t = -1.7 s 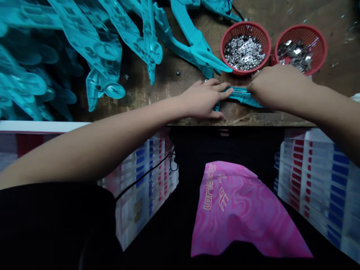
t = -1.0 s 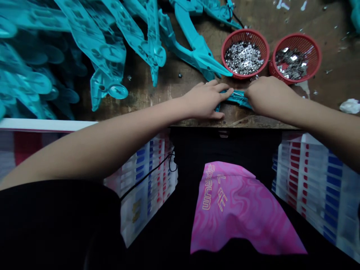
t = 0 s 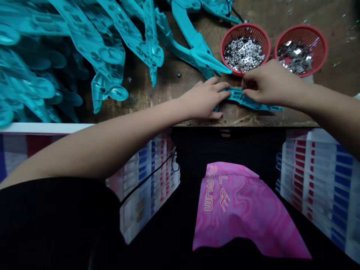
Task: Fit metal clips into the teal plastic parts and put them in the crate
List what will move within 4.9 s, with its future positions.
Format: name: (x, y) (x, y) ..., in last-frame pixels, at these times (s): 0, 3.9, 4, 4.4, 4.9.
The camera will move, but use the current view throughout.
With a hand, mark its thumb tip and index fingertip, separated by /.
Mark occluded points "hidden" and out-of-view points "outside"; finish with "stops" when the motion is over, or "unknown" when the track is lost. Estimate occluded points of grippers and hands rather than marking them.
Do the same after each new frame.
thin metal hand tool: (244, 85) (247, 77) stops
left hand: (220, 114)/(230, 95) (229, 114)/(238, 112) (225, 117)/(234, 113) (218, 117)/(227, 112) (221, 117)/(230, 110)

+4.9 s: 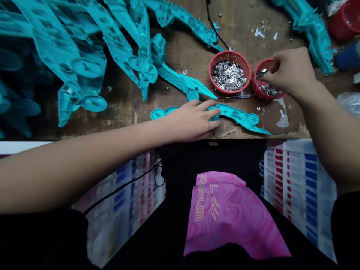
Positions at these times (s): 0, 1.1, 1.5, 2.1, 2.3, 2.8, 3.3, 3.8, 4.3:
teal plastic part: (207, 111) (205, 108) (205, 108) (205, 107) (199, 106) (197, 103) (202, 101) (205, 101) (207, 102)
white crate with striped lining: (304, 187) (304, 187) (304, 187) (304, 187) (304, 187) (304, 187) (304, 187) (357, 208) (353, 221)

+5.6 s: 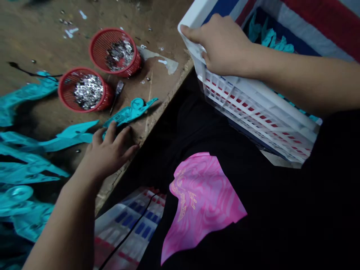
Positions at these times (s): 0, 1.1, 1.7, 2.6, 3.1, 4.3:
teal plastic part: (107, 126) (112, 135) (121, 133) (120, 132) (117, 133) (111, 130)
white crate with striped lining: (276, 75) (227, 92) stops
small metal clip: hidden hidden hidden (93, 81) (88, 82) (122, 114)
left hand: (135, 142)/(127, 128) (139, 139)/(131, 120) (143, 141)/(138, 119) (141, 144)/(139, 119) (139, 145)/(138, 120) (140, 142)/(131, 116)
right hand: (207, 57)/(181, 27) (128, 61)/(126, 53) (117, 53)/(117, 42) (89, 81)/(97, 80) (81, 78)/(91, 82) (121, 115)/(128, 119)

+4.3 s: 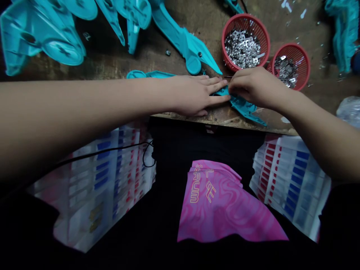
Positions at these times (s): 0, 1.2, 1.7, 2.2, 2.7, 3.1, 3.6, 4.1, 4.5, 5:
teal plastic part: (207, 84) (210, 88) (209, 90) (201, 87) (200, 86) (201, 87) (200, 86) (202, 88) (207, 85) (233, 88)
left hand: (207, 117)/(228, 97) (208, 123)/(225, 95) (212, 118)/(228, 95) (216, 116)/(228, 101) (217, 129)/(232, 99) (215, 133)/(231, 100) (216, 124)/(230, 102) (209, 114)/(224, 100) (208, 112)/(217, 99) (221, 115)/(234, 84)
right hand: (230, 93)/(224, 95) (248, 96)/(242, 93) (245, 100)/(240, 96) (241, 100)/(239, 98) (243, 98)/(248, 94) (258, 85)/(257, 82) (235, 80)/(233, 76) (237, 85)/(232, 79) (240, 84)/(246, 76) (268, 98)/(248, 79)

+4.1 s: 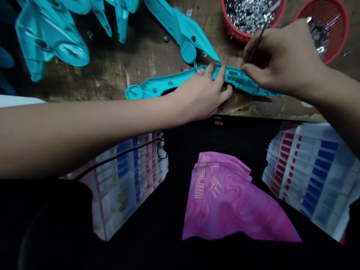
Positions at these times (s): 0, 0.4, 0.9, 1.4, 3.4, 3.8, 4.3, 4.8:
teal plastic part: (205, 75) (211, 69) (243, 64) outside outside stops
teal plastic part: hidden hidden hidden hidden hidden (241, 64) (229, 80) (224, 76)
thin metal hand tool: (257, 43) (258, 47) (259, 50) (259, 53) stops
left hand: (215, 103)/(231, 87) (213, 102)/(223, 86) (226, 103)/(240, 64) (221, 94)/(227, 81) (216, 79)/(226, 47) (229, 133)/(227, 126) (216, 116)/(234, 101) (216, 106)/(233, 91)
right hand: (245, 66)/(238, 59) (249, 65)/(256, 53) (282, 76)/(257, 55) outside unknown

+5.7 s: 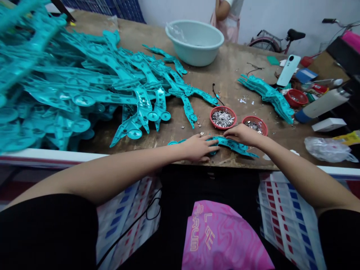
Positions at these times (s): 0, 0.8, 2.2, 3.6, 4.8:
left hand: (208, 159)/(219, 149) (216, 156)/(221, 141) (209, 159)/(217, 142) (213, 157)/(219, 145) (212, 157)/(213, 148)
right hand: (227, 137)/(223, 138) (222, 139)/(217, 139) (233, 137)/(227, 138) (227, 136)/(224, 133) (229, 123)/(224, 121)

